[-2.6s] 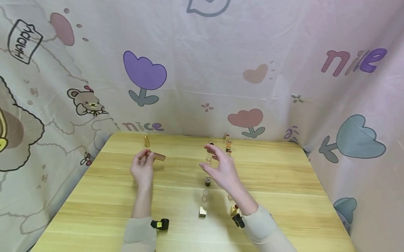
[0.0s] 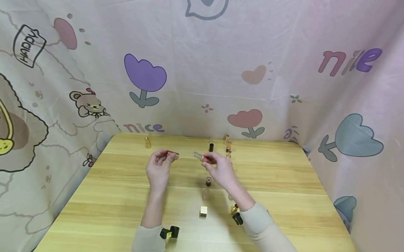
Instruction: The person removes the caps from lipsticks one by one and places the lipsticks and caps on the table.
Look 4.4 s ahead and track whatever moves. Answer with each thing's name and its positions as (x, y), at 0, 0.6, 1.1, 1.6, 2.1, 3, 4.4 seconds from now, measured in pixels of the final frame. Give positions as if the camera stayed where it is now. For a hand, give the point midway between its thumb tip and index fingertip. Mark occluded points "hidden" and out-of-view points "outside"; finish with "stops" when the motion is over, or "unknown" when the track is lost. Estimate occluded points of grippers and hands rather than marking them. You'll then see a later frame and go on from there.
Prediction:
rose-gold lipstick cap: (173, 154) (172, 149) (175, 150) (177, 158) (178, 163) (176, 164) (179, 167)
rose-gold lipstick body: (202, 158) (204, 142) (196, 150) (194, 156) (193, 162) stops
left hand: (166, 153) (171, 148) (176, 151) (176, 159) (177, 165) (176, 161) (142, 140)
right hand: (199, 161) (199, 146) (190, 154) (191, 160) (190, 166) stops

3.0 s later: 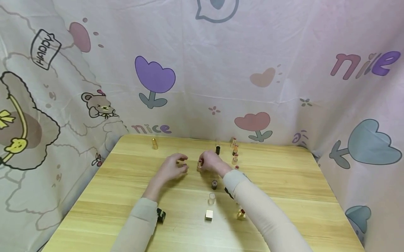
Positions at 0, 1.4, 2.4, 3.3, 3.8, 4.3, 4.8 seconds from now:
shiny gold lipstick cap: (154, 141) (154, 141) (152, 145) (157, 150) (168, 149) (170, 150) (172, 150)
shiny gold lipstick body: (155, 146) hidden (158, 148) (166, 150) (178, 152) (181, 152) (182, 153)
left hand: (183, 163) (149, 141) (147, 144) (152, 149) (162, 148) (167, 149) (168, 149)
right hand: (197, 169) (196, 170) (188, 156) (174, 148) (170, 152) (173, 154) (176, 154)

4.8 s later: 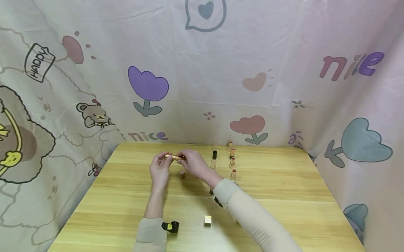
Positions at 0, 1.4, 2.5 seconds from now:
shiny gold lipstick cap: (168, 156) (167, 166) (180, 184)
shiny gold lipstick body: (178, 158) (194, 166) (199, 184)
left hand: (164, 155) (166, 167) (179, 187)
right hand: (172, 160) (189, 171) (197, 190)

